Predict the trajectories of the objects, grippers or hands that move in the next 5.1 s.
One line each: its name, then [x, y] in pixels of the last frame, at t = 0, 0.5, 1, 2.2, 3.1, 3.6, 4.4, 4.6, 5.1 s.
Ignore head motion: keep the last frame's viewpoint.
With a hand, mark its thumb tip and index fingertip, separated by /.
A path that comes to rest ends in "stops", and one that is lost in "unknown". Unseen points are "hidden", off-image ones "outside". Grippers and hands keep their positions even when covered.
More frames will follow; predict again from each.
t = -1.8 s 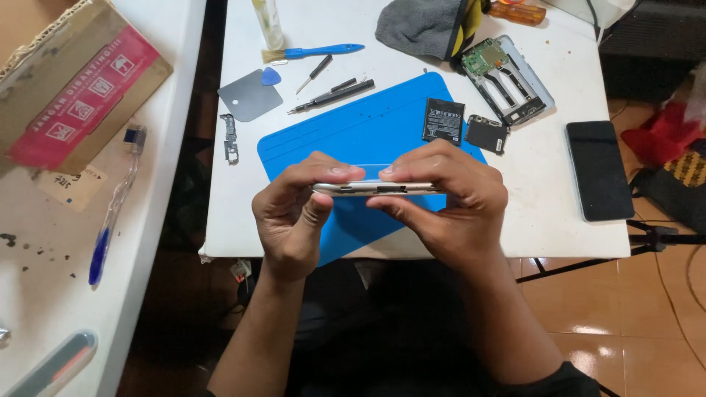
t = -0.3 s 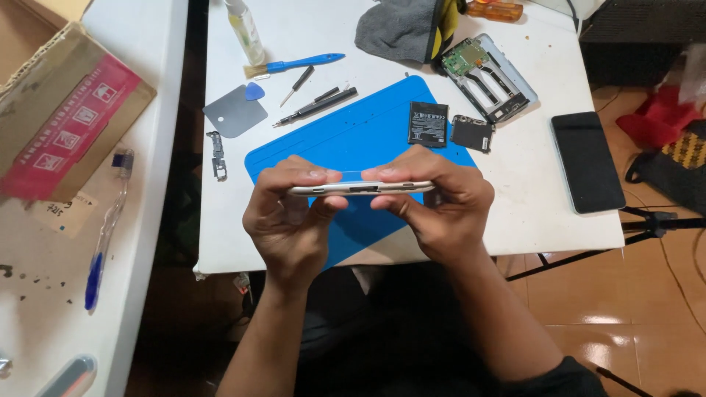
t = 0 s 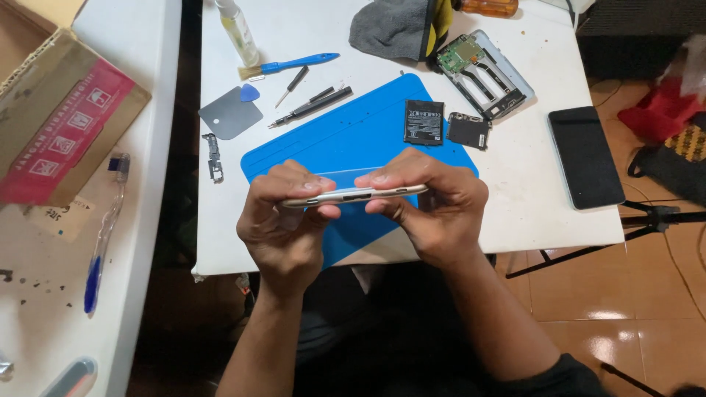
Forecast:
white tablet: [353, 190] [335, 183] [356, 180] [376, 190] [381, 184] [381, 188] [381, 189] [379, 190] [388, 187]
left hand: [337, 209]/[311, 196] [304, 196]/[287, 183] [295, 180]/[291, 172] [353, 201]/[339, 197] [365, 193]/[325, 180] [375, 203]/[317, 192] [372, 211]/[317, 198] [366, 217]/[311, 204] [345, 203]/[319, 179]
right hand: [366, 203]/[375, 185] [373, 190]/[375, 169] [397, 186]/[398, 174] [403, 200]/[418, 191] [429, 187]/[433, 181] [417, 204]/[431, 191] [411, 214]/[431, 199] [414, 216]/[432, 193] [411, 225]/[428, 208]

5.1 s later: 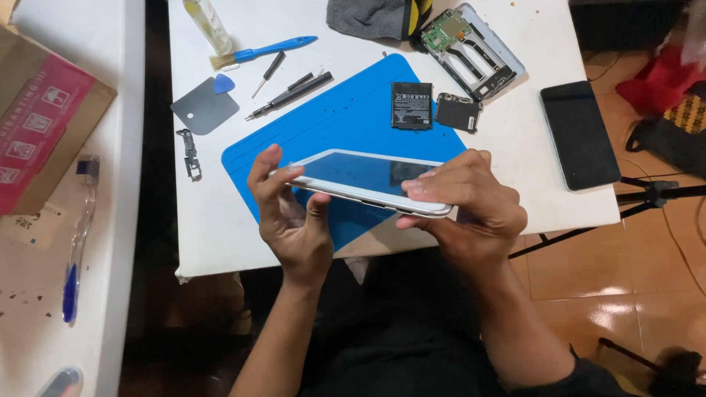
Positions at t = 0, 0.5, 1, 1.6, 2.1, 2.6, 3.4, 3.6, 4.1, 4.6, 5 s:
white tablet: [367, 179] [359, 183] [367, 180] [369, 181] [369, 178] [349, 177] [369, 170] [376, 170] [370, 169] [350, 177] [300, 173]
left hand: [323, 197]/[296, 173] [317, 204]/[313, 189] [330, 202]/[322, 188] [322, 204]/[320, 188] [323, 204]/[318, 182] [282, 194]/[294, 171] [371, 197]/[344, 182] [383, 193]/[356, 181] [365, 196]/[339, 171] [347, 217]/[307, 190] [215, 186]/[219, 169]
right hand: [392, 218]/[409, 199] [389, 231]/[396, 204] [400, 216]/[406, 207] [403, 229]/[431, 157] [415, 204]/[421, 171] [371, 218]/[386, 178] [381, 197]/[389, 179] [389, 192]/[401, 178] [409, 205]/[403, 180] [368, 220]/[370, 192] [354, 189]/[350, 172]

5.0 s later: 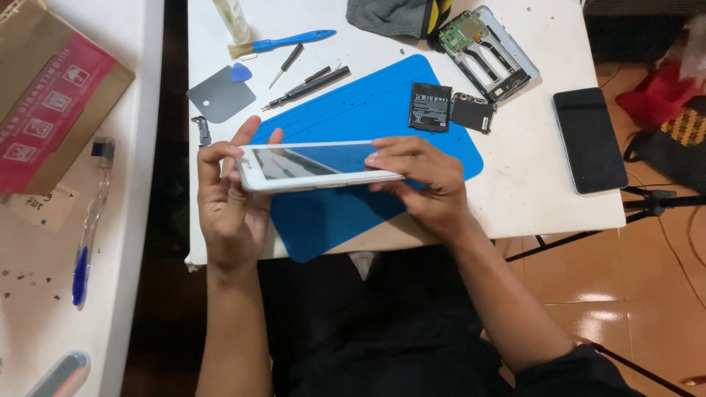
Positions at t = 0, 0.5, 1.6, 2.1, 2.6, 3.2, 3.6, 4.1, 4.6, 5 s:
white tablet: [320, 164] [374, 171] [344, 137] [365, 155] [414, 104] outside outside stops
left hand: [237, 173]/[240, 157] [310, 186]/[299, 162] [283, 174]/[254, 130] [289, 170]/[280, 134] [299, 181]/[318, 163] [300, 181]/[320, 165] [302, 181]/[314, 159] [308, 182]/[319, 163] [332, 152]/[339, 132] [316, 103]/[331, 94]
right hand: [371, 182]/[370, 165] [402, 184]/[438, 145] [445, 151]/[459, 113] [431, 157]/[430, 123] [455, 147]/[472, 122] outside outside [416, 22]/[404, 6] [502, 45]/[514, 21] [470, 78]/[499, 32]

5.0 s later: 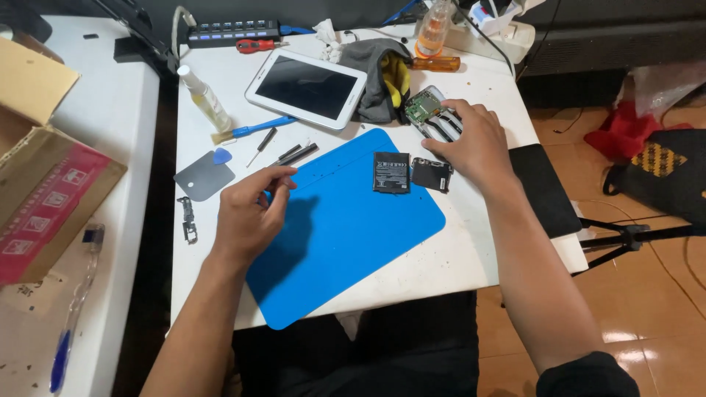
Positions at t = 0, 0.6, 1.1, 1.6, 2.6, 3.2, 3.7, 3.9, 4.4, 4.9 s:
open phone chassis with green circuit board: [438, 119] [389, 134] [332, 205] [336, 219] [332, 220] stops
black phone battery: [390, 173] [390, 173] [390, 173] [390, 173] [386, 172] [371, 174] [380, 155] [381, 152] [365, 181] [357, 187]
left hand: [284, 180]/[297, 171] [281, 172]/[289, 158] [293, 184]/[299, 168] [300, 190]/[309, 169] [300, 190]/[306, 180] [291, 190]/[307, 184] [281, 186]/[292, 179] [260, 180]/[280, 168] [278, 200]/[296, 181] [257, 185]/[268, 162]
right hand: [424, 145]/[444, 107] [383, 171]/[393, 119] [323, 231]/[320, 178] [358, 177]/[350, 169] [368, 189]/[373, 156] [360, 191]/[359, 155] [402, 127]/[383, 131] [393, 139]/[382, 127] [365, 182]/[353, 174] [365, 204]/[357, 166]

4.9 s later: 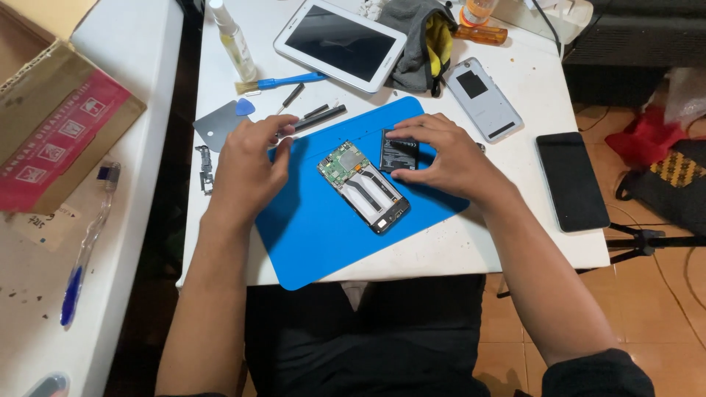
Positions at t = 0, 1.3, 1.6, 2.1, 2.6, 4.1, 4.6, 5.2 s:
open phone chassis with green circuit board: [363, 187] [363, 187] [363, 187] [363, 187] [363, 187] [369, 170] stops
black phone battery: [399, 151] [395, 143] [395, 143] [396, 146] [394, 160] [413, 142] stops
black motherboard cover plate: hidden [391, 165] [358, 155] [312, 122] [302, 127] [324, 144] [343, 155] [347, 159]
left hand: [284, 142]/[298, 118] [354, 178]/[357, 144] [334, 156]/[342, 138] [300, 122]/[290, 118] [291, 122]/[291, 121] [310, 140]/[313, 142] [325, 148]/[326, 146] [333, 159]/[329, 155]
right hand: [394, 174]/[391, 134] [379, 181]/[374, 148] [369, 177]/[377, 122] [384, 168]/[386, 111] [360, 192]/[374, 119] [358, 203]/[364, 134] [357, 194]/[356, 132] [366, 176]/[368, 131]

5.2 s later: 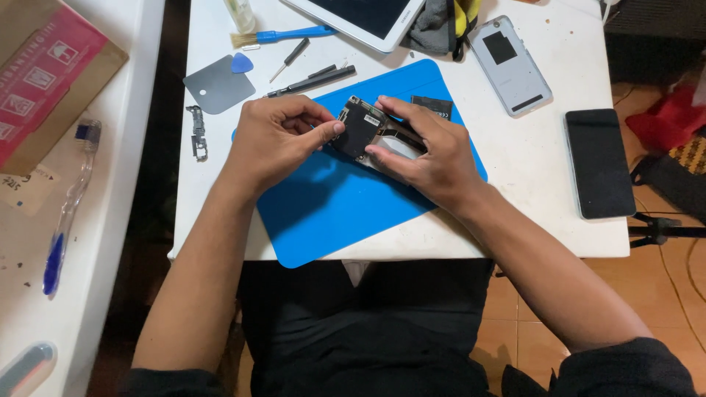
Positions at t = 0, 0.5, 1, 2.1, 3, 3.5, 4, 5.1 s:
open phone chassis with green circuit board: [383, 144] [379, 145] [387, 134] [385, 137] [388, 139] [389, 158] [391, 171] [386, 167]
black motherboard cover plate: [356, 127] [356, 127] [358, 119] [363, 121] [366, 123] [369, 130] [371, 147] [374, 133]
left hand: [339, 127]/[335, 122] [335, 112]/[336, 120] [331, 123]/[334, 112] [338, 112]/[341, 108] [345, 136]/[345, 105] [345, 131]/[356, 112] [364, 137]/[366, 142] [374, 149]/[371, 150]
right hand: [375, 148]/[380, 96] [379, 135]/[377, 106] [383, 129]/[387, 96] [383, 129]/[385, 101] [381, 130]/[391, 95] [392, 130]/[387, 120] [387, 138]/[384, 135] [386, 133]/[375, 149]

